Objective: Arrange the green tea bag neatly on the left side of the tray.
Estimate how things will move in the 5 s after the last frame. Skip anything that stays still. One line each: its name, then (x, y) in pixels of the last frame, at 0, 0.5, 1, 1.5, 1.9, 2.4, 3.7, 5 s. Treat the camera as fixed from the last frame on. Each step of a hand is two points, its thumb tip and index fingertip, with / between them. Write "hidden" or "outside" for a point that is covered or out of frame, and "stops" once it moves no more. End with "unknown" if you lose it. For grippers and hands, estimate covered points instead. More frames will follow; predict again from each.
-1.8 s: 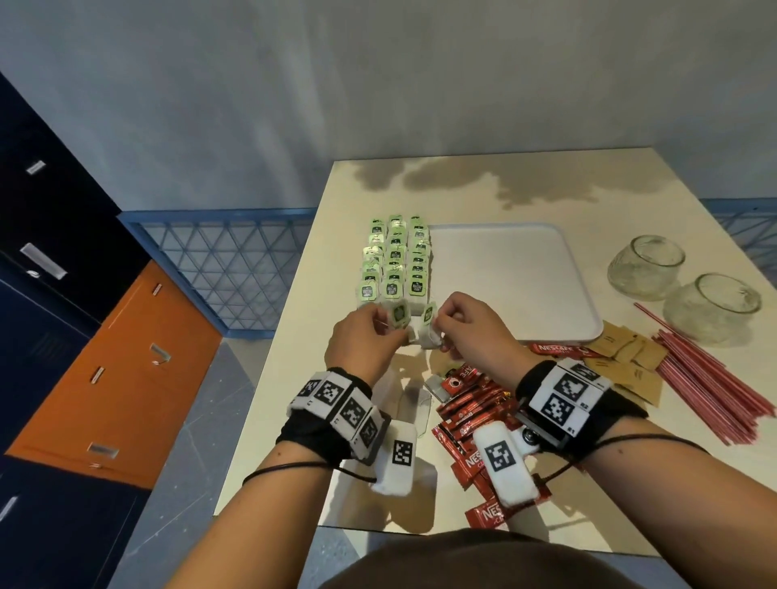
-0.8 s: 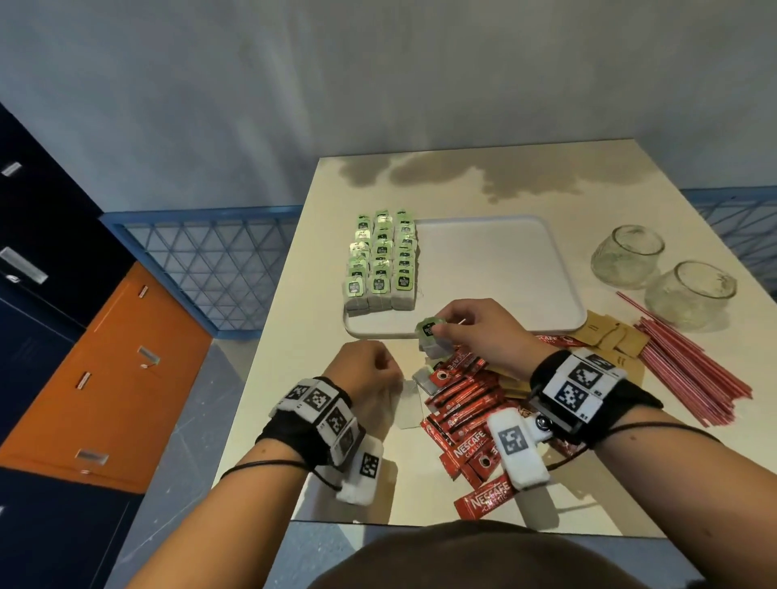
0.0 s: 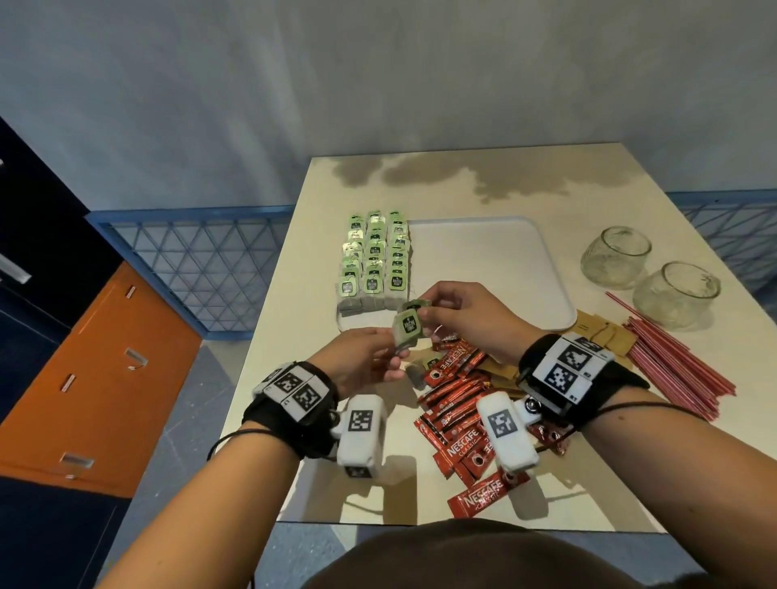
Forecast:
green tea bag: (408, 325) (406, 324) (413, 359) (413, 362) (363, 322) (307, 323) (353, 297) (338, 291)
green tea bag: (416, 306) hidden hidden hidden hidden hidden (379, 289) (351, 280)
green tea bag: (415, 375) (422, 367) (429, 361) (431, 364) (409, 315) (356, 308) hidden (374, 295)
green tea bag: hidden hidden hidden hidden (373, 341) (307, 334) (363, 320) hidden
left hand: (401, 340)/(408, 342) (428, 337)/(433, 315) (426, 376)/(412, 361) (429, 383)/(418, 370) (389, 319)/(388, 323) (323, 319)/(324, 329) (370, 299)/(371, 300) (350, 287)/(350, 283)
right hand: (422, 313)/(420, 314) (417, 323)/(418, 318) (433, 362)/(428, 350) (431, 368)/(433, 356) (411, 320)/(421, 321) (361, 308)/(369, 308) (383, 286)/(388, 288) (371, 270)/(372, 272)

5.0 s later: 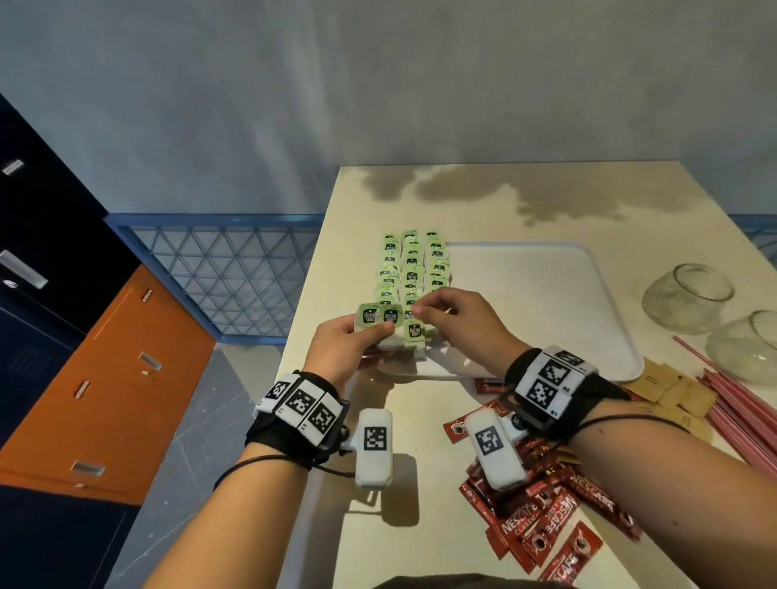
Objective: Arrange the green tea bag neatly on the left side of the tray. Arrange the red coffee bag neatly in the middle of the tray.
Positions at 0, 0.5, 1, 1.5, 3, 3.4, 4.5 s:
green tea bag: (368, 317) (375, 302) (385, 327) (380, 335) stops
green tea bag: (390, 316) (442, 324) (437, 334) stops
red Nescafe sachet: (571, 556) (571, 556) (571, 556) (571, 556) (571, 556) (571, 556) (548, 572)
left hand: (390, 327)/(389, 320) (378, 301)/(395, 304) (383, 332)/(388, 331) (413, 345)/(410, 351) (478, 415)/(470, 405) (474, 421)/(466, 415) (518, 512)/(510, 394)
right hand: (414, 308)/(414, 309) (456, 318)/(458, 322) (448, 324)/(452, 332) (455, 322)/(458, 320) (516, 383)/(516, 374) (528, 392)/(529, 384) (568, 562)/(548, 525)

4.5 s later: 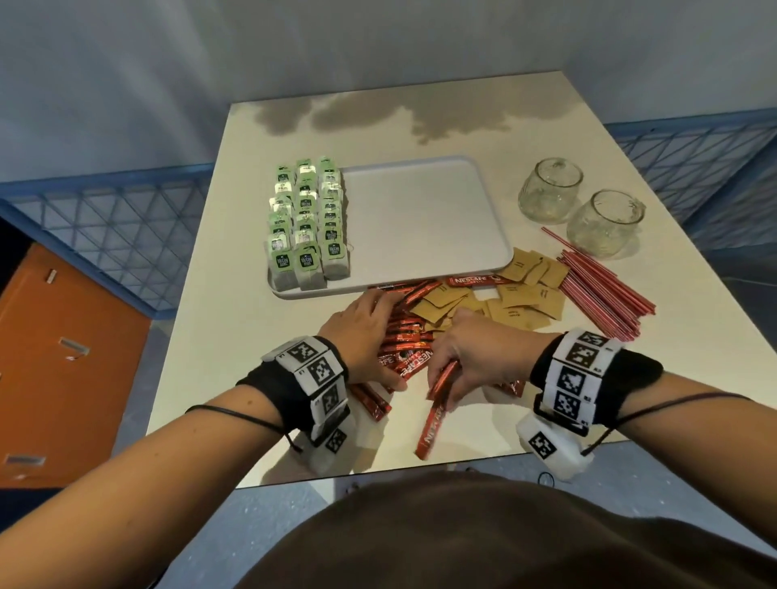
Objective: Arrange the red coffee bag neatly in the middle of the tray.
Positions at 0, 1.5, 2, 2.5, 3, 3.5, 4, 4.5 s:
red Nescafe sachet: (444, 383) (375, 249) (385, 201) (364, 161) (378, 172) (362, 170) stops
red Nescafe sachet: hidden (348, 237) (363, 225) (339, 151) (323, 146) (309, 166) (346, 174) (345, 171)
red Nescafe sachet: hidden (333, 241) (348, 225) (327, 150) (304, 154) (282, 158) (314, 160) (313, 167)
red Nescafe sachet: (432, 427) (486, 380) stops
left hand: (406, 387)/(397, 293) (368, 235)/(368, 252) (379, 233)/(374, 242) (350, 157)/(353, 166) (312, 140)/(326, 159) (302, 155)/(309, 170) (339, 157)/(336, 178) (341, 169)/(342, 179)
right hand: (439, 411)/(427, 390) (382, 246)/(389, 267) (382, 194)/(386, 198) (371, 158)/(374, 168) (400, 169)/(397, 175) (381, 169)/(385, 181) (351, 161)/(352, 172) (346, 174)/(352, 180)

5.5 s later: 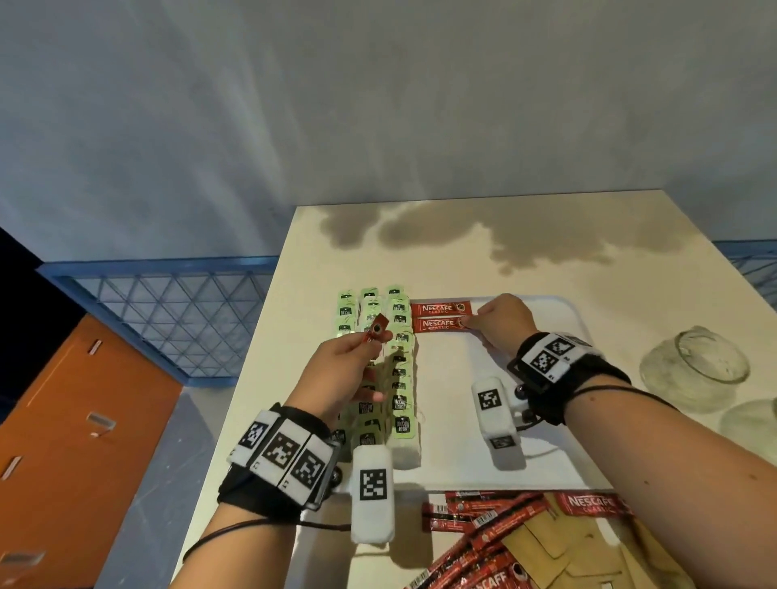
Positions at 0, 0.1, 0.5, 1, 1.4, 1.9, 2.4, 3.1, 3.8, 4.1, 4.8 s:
red Nescafe sachet: (376, 328) (373, 329) (400, 354) (433, 360) (437, 381) (456, 359) (445, 337) (443, 330) stops
red Nescafe sachet: hidden hidden hidden hidden hidden hidden hidden hidden (486, 541) (475, 526) (507, 526)
left hand: (376, 341)/(392, 334) (372, 342)/(388, 335) (400, 364)/(388, 366) (411, 381)/(410, 363) (411, 382)/(412, 374) (420, 367)/(420, 361) (396, 349)/(399, 341) (422, 391)/(426, 383) outside/(451, 547) (449, 566)/(435, 544) (470, 497)/(457, 500)
right hand: (462, 323)/(480, 327) (462, 320)/(481, 326) (457, 302)/(476, 316) (461, 356)/(454, 357) (453, 373)/(449, 375) (486, 355)/(479, 361) (474, 336)/(486, 328) (477, 368)/(492, 368) (506, 549)/(492, 515) (504, 526)/(494, 516) (491, 508)/(490, 523)

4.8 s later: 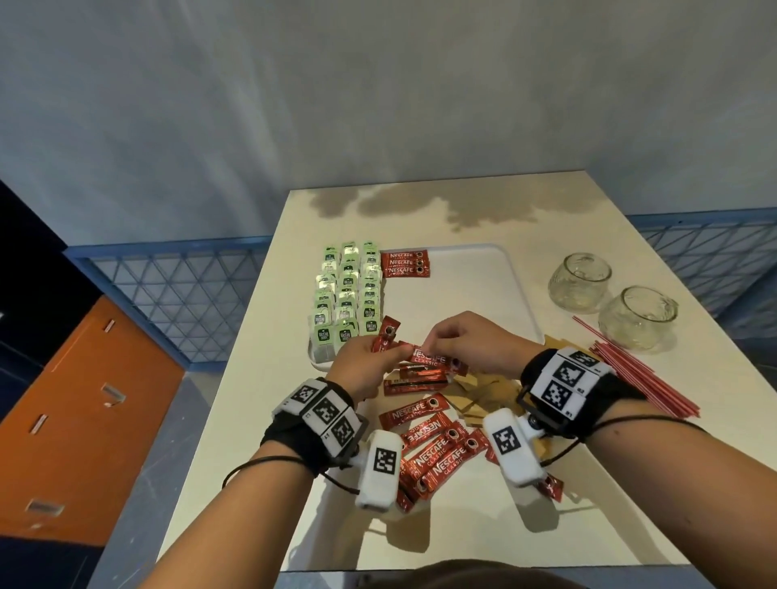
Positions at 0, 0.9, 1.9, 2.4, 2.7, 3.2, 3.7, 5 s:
red Nescafe sachet: (435, 361) (427, 303) (406, 278) stops
red Nescafe sachet: hidden hidden (369, 290) (391, 294) (401, 281) (404, 284) (411, 291) (406, 279)
red Nescafe sachet: (386, 333) (364, 285) (356, 267) (353, 268) (366, 278) (371, 281) (357, 265) (410, 284)
left hand: (410, 344)/(404, 354) (368, 295)/(375, 310) (364, 277)/(372, 284) (357, 287)/(370, 287) (386, 275)/(385, 294) (388, 278)/(389, 284) (348, 272)/(358, 278) (391, 286)/(394, 289)
right hand: (422, 345)/(422, 356) (450, 296)/(450, 306) (424, 270)/(441, 269) (408, 267)/(411, 271) (423, 270)/(428, 277) (419, 278)/(421, 283) (431, 287)/(445, 280) (433, 273)/(432, 281)

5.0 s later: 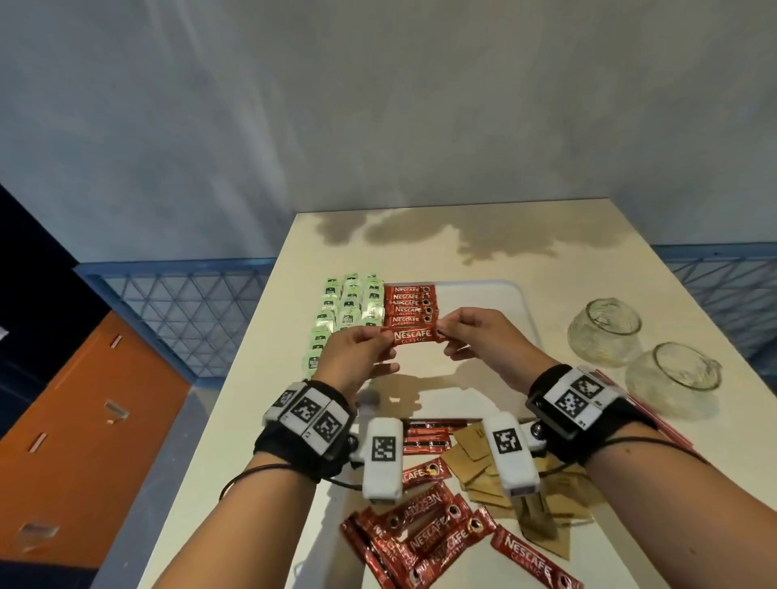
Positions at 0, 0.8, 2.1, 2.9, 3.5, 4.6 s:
red Nescafe sachet: (422, 474) (422, 474) (422, 494) (424, 435) (401, 359) (418, 344)
left hand: (390, 335)/(393, 339) (368, 319)/(375, 315) (422, 487)/(414, 456) (418, 450)/(408, 439) (403, 361)/(397, 367) (341, 315)/(367, 328)
right hand: (437, 323)/(436, 331) (443, 337)/(447, 342) (436, 505)/(433, 487) (427, 468)/(431, 456) (421, 375)/(418, 377) (441, 335)/(448, 329)

